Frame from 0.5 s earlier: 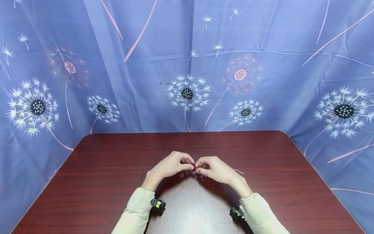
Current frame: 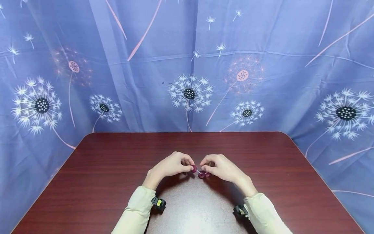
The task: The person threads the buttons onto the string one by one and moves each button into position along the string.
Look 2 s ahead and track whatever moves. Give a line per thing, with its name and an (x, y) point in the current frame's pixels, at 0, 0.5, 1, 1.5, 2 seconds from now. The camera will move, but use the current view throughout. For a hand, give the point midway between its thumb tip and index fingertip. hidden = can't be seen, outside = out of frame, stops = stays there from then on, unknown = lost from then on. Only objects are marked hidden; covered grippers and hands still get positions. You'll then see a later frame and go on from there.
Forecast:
right hand: (203, 167) (220, 165) (231, 165) (239, 170) (242, 173)

